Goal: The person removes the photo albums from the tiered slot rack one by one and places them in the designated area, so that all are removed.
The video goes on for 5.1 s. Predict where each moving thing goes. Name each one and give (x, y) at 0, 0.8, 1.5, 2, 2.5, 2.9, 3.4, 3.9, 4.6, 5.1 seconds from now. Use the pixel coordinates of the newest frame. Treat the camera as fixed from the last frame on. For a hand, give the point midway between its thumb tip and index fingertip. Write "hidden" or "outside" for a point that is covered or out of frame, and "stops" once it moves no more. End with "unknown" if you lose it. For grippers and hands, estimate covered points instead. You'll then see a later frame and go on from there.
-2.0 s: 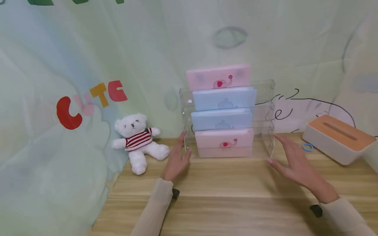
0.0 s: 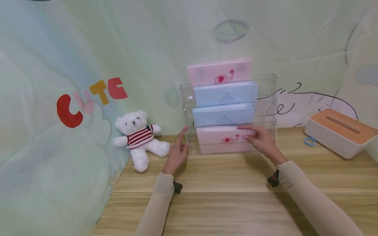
pink elephant photo album: (226, 139) (231, 128) (230, 143) (225, 157) (221, 162) (220, 164) (220, 164) (220, 166) stops
right hand: (233, 132) (240, 118) (242, 131) (236, 142) (230, 145) (227, 146) (225, 146) (224, 152) (234, 150) (244, 131)

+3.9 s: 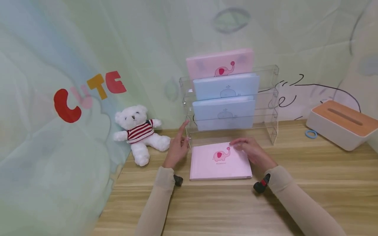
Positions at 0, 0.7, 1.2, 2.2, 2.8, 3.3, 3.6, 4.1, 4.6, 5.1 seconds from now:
blue whale photo album: (224, 114) (224, 114) (224, 114) (224, 114) (225, 114) (224, 114) (228, 113) (233, 104) (241, 100) (253, 108)
right hand: (225, 146) (234, 145) (245, 125) (240, 101) (232, 107) (234, 105) (239, 104) (245, 95) (256, 88) (271, 94)

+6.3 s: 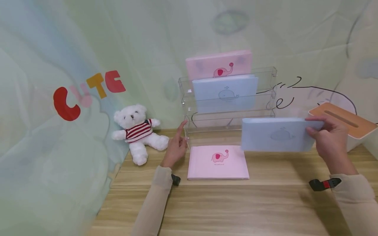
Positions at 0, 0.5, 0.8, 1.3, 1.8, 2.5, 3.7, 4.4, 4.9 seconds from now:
blue whale photo album: (279, 135) (285, 145) (287, 151) (286, 156) (284, 158) (281, 159) (276, 160) stops
right hand: (297, 123) (300, 132) (301, 134) (297, 136) (295, 139) (289, 142) (279, 122) (272, 110) (264, 103)

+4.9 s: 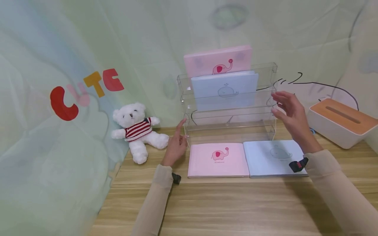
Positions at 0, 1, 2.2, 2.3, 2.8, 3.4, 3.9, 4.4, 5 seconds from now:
right hand: (264, 100) (252, 86) (239, 77) (238, 77) (233, 79) (234, 80) (233, 81) (232, 80) (235, 74)

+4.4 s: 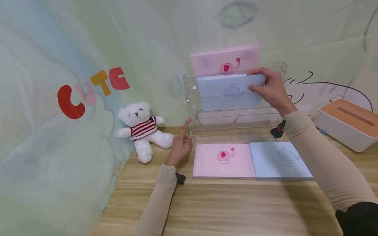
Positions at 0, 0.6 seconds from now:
blue whale photo album: (232, 92) (231, 84)
right hand: (239, 80) (242, 73)

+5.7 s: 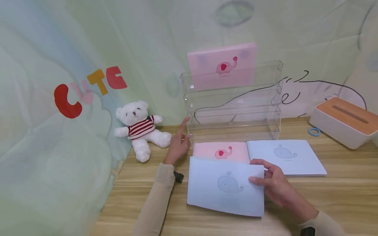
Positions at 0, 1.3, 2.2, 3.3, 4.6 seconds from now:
blue whale photo album: (226, 187) (224, 197) stops
right hand: (241, 170) (233, 178) (234, 176) (244, 171) (252, 148)

